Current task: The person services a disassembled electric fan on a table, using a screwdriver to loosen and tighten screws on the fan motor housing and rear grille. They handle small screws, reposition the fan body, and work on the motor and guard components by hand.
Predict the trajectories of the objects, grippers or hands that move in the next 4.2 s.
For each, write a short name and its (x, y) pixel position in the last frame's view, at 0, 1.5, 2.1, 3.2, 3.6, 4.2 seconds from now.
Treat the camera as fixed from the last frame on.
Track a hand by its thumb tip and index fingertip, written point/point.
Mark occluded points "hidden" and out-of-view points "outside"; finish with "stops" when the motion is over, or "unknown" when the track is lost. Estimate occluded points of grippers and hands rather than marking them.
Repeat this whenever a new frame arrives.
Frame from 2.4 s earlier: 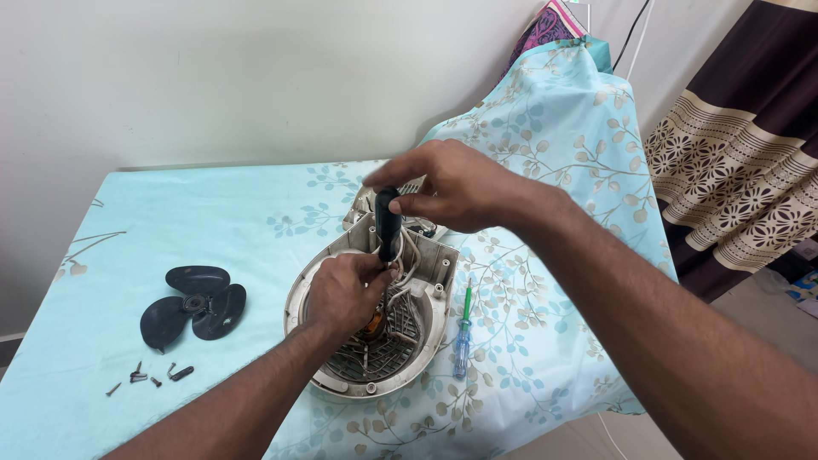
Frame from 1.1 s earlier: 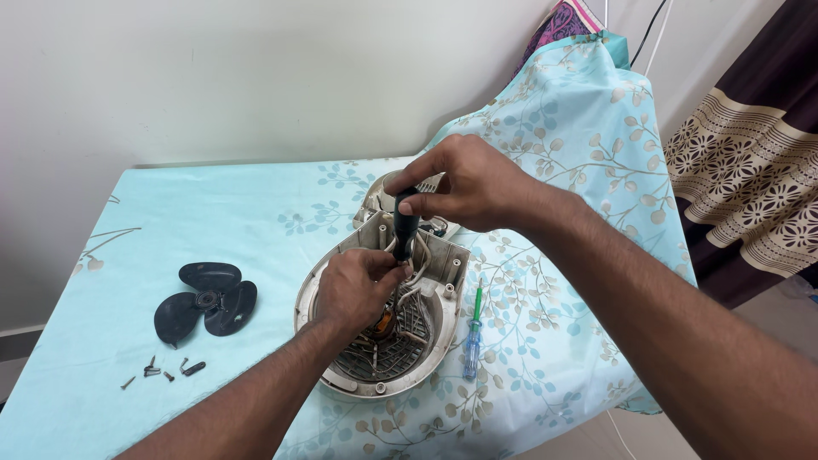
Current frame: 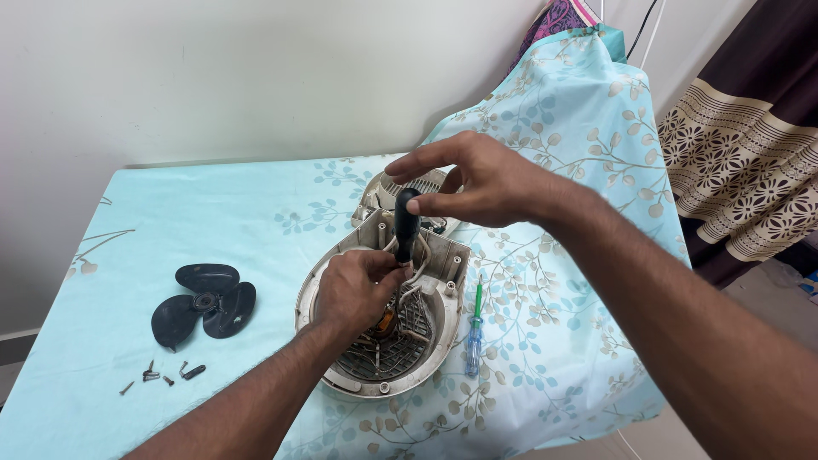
right hand: (409, 209)/(385, 170) (393, 216)/(382, 187) (373, 199)/(429, 224) (382, 184)/(409, 195) (412, 214)/(390, 193) (392, 206)/(402, 189)

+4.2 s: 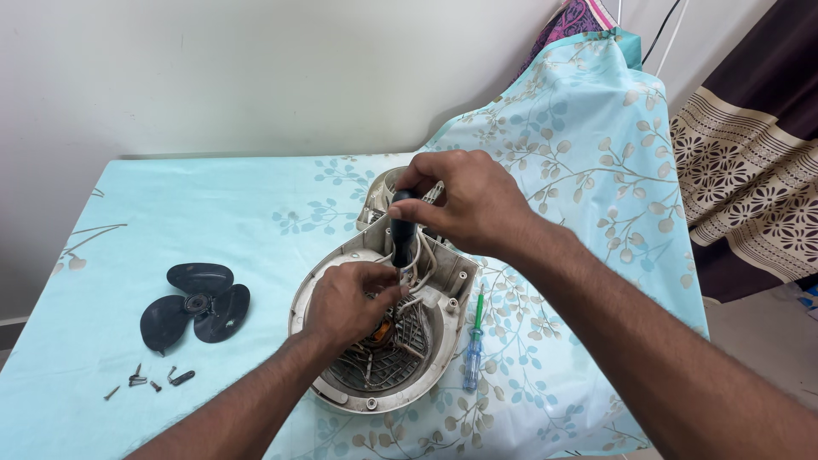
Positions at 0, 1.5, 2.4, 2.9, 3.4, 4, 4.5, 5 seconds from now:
black-handled screwdriver: (401, 245) (424, 254) (426, 251) (415, 255) (406, 256) (420, 252) stops
left hand: (404, 294)/(395, 281) (400, 339)/(394, 312) (415, 300)/(408, 289) (408, 309)/(402, 298) (401, 319)/(402, 305) stops
right hand: (394, 212)/(405, 194) (428, 253)/(436, 226) (413, 241)/(407, 192) (416, 244)/(419, 217) (396, 235)/(409, 205) (417, 231)/(440, 208) (405, 227)/(440, 203) (414, 226)/(441, 205)

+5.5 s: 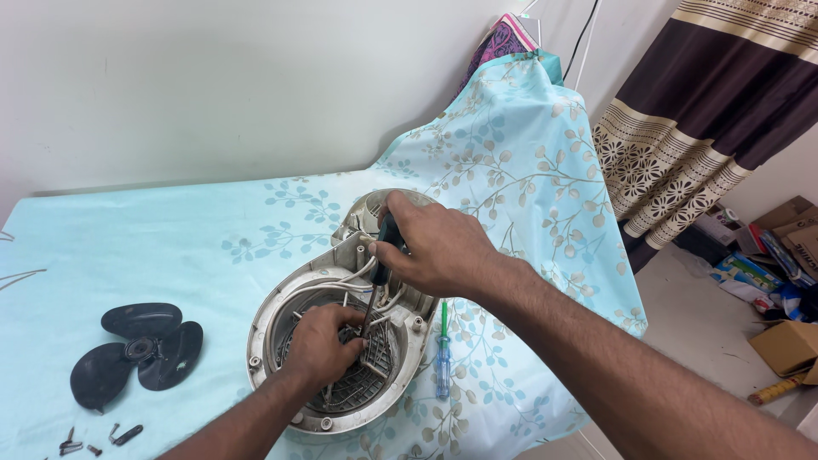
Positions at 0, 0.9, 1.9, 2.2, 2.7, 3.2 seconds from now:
black-handled screwdriver: (381, 270) (372, 270) (380, 201) (378, 194) (402, 220) (472, 250)
left hand: (364, 342)/(366, 316) (365, 352)/(359, 329) (354, 254)/(343, 262) (337, 219)/(341, 224) (385, 217)/(394, 208) (467, 257)/(465, 237)
right hand: (377, 249)/(398, 221) (359, 242)/(386, 217) (382, 168)/(403, 164) (394, 175)/(407, 164) (430, 253)/(437, 237) (463, 278)/(465, 289)

